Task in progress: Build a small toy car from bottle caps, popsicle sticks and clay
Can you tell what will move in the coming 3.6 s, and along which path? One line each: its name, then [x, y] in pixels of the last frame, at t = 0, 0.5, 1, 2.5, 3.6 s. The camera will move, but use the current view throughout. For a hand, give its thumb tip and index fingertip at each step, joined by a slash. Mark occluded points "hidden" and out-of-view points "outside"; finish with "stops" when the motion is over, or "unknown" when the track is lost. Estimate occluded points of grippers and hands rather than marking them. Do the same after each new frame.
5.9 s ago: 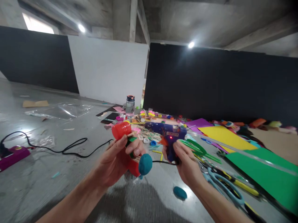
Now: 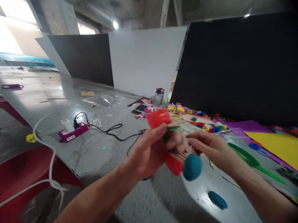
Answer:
toy car of red caps, sticks and teal clay: [171, 142] [115, 128] [157, 145] [208, 176] [202, 175]
blue hot glue gun: hidden [154, 129] [140, 121] [150, 125] [150, 125]
left hand: [169, 123]/[174, 137] [113, 111]/[117, 119] [159, 127]/[164, 137] [199, 159]/[199, 146] [198, 161]/[199, 160]
right hand: [186, 139]/[184, 140] [154, 133]/[156, 133] [161, 122]/[162, 132] [210, 159]/[214, 163] [199, 160]/[202, 164]

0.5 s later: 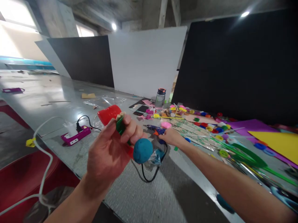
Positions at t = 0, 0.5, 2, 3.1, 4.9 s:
toy car of red caps, sticks and teal clay: [124, 133] [169, 150] [227, 181] [219, 179] [188, 156]
blue hot glue gun: [157, 131] [144, 123] [155, 126] stops
left hand: [122, 116]/[126, 124] [169, 131]/[174, 141] [210, 163]/[209, 149] [208, 165]/[210, 164] [173, 153]/[177, 147]
right hand: [158, 135]/[160, 134] [166, 124]/[168, 134] [222, 162]/[227, 167] [210, 164]/[214, 167] [200, 166]/[202, 164]

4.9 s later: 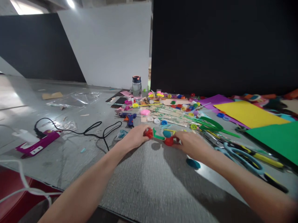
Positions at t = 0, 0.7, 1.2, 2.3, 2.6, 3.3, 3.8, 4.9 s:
teal clay disc: [193, 164] [194, 161] [170, 183] stops
longer wooden stick piece: hidden [205, 147] [205, 147] hidden hidden [182, 147] [175, 147] [176, 147]
short wooden stick piece: hidden hidden hidden hidden hidden hidden [189, 131] [181, 152]
left hand: [149, 138]/[152, 132] [152, 125]/[153, 120] [155, 127]/[157, 121] [153, 123]/[155, 126] [183, 154]/[182, 151] [179, 154]/[177, 159] [179, 153]/[176, 158] [180, 157]/[177, 159]
right hand: [174, 143]/[175, 142] [197, 165]/[195, 162] [171, 188]/[168, 183] [203, 143]/[202, 146] [189, 150]/[187, 153] [189, 135]/[191, 137] [194, 136]/[192, 138] [181, 148]/[180, 147]

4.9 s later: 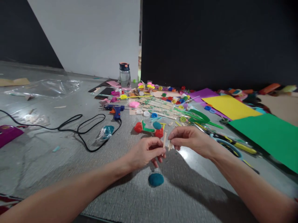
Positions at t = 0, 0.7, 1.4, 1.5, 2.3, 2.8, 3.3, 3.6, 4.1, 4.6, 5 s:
short wooden stick piece: [170, 146] [166, 145] [164, 146] [165, 146] [164, 148] [166, 148] [168, 149] [168, 150] [166, 153] stops
left hand: [168, 151]/[165, 154] [169, 149]/[167, 155] [169, 149]/[162, 157] [169, 151]/[162, 157] [168, 152]/[162, 158] [171, 151]/[162, 160] [171, 153]/[166, 159] [173, 156]/[167, 163] [172, 150]/[172, 159] [168, 154]/[172, 157] [169, 156]/[171, 160]
right hand: [170, 142]/[169, 141] [166, 144]/[167, 146] [171, 144]/[173, 150] [174, 141]/[176, 146] [163, 145]/[169, 152] [174, 138]/[173, 143] [179, 134]/[181, 140] [167, 147]/[172, 154] [164, 149]/[169, 155] [162, 146]/[165, 147] [162, 147]/[165, 149]

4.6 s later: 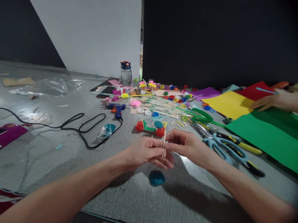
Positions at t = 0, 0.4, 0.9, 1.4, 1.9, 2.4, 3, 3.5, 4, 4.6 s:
longer wooden stick piece: [164, 139] [165, 141] [169, 141] [170, 141] [172, 141] [172, 140] [168, 145] [171, 141] [171, 142] [168, 141]
left hand: [170, 154]/[173, 157] [170, 155]/[173, 160] [170, 153]/[170, 155] [168, 152]/[167, 148] [169, 153]/[164, 143] [171, 148]/[171, 153] [170, 149]/[169, 156] [169, 149]/[169, 158] [171, 152]/[170, 160] [171, 148]/[167, 155]
right hand: [164, 146]/[166, 146] [164, 146]/[167, 148] [163, 146]/[169, 149] [164, 146]/[167, 149] [164, 147]/[169, 152] [165, 144]/[169, 149] [168, 138]/[173, 147] [165, 145]/[169, 148] [164, 147]/[169, 150] [192, 114]/[193, 123]

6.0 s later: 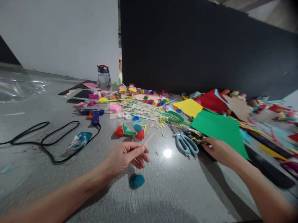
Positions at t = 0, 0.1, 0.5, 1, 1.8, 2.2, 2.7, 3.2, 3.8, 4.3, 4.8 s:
longer wooden stick piece: [148, 141] [148, 139] [149, 138] [150, 140] [145, 141] [147, 146] [146, 147] [146, 148] stops
yellow and black snips: [196, 138] [195, 137] [203, 135] [172, 143] [171, 155] [170, 157] [170, 158] [170, 158] [167, 157] [165, 156] [164, 157]
left hand: [150, 148]/[149, 154] [149, 148]/[149, 154] [148, 147]/[150, 154] [148, 149]/[152, 160] [146, 146]/[149, 152] [147, 153]/[152, 157] [146, 154]/[151, 160] [146, 154]/[152, 160] [145, 153]/[150, 160] [145, 151]/[147, 162] [144, 152]/[147, 160]
right hand: [203, 144]/[202, 145] [201, 146]/[201, 146] [207, 141]/[208, 144] [179, 155]/[172, 147] [177, 170]/[172, 151] [175, 172]/[167, 150] [174, 172]/[165, 151] [173, 173]/[165, 151] [168, 169]/[160, 150] [169, 168]/[159, 155] [171, 168]/[161, 157]

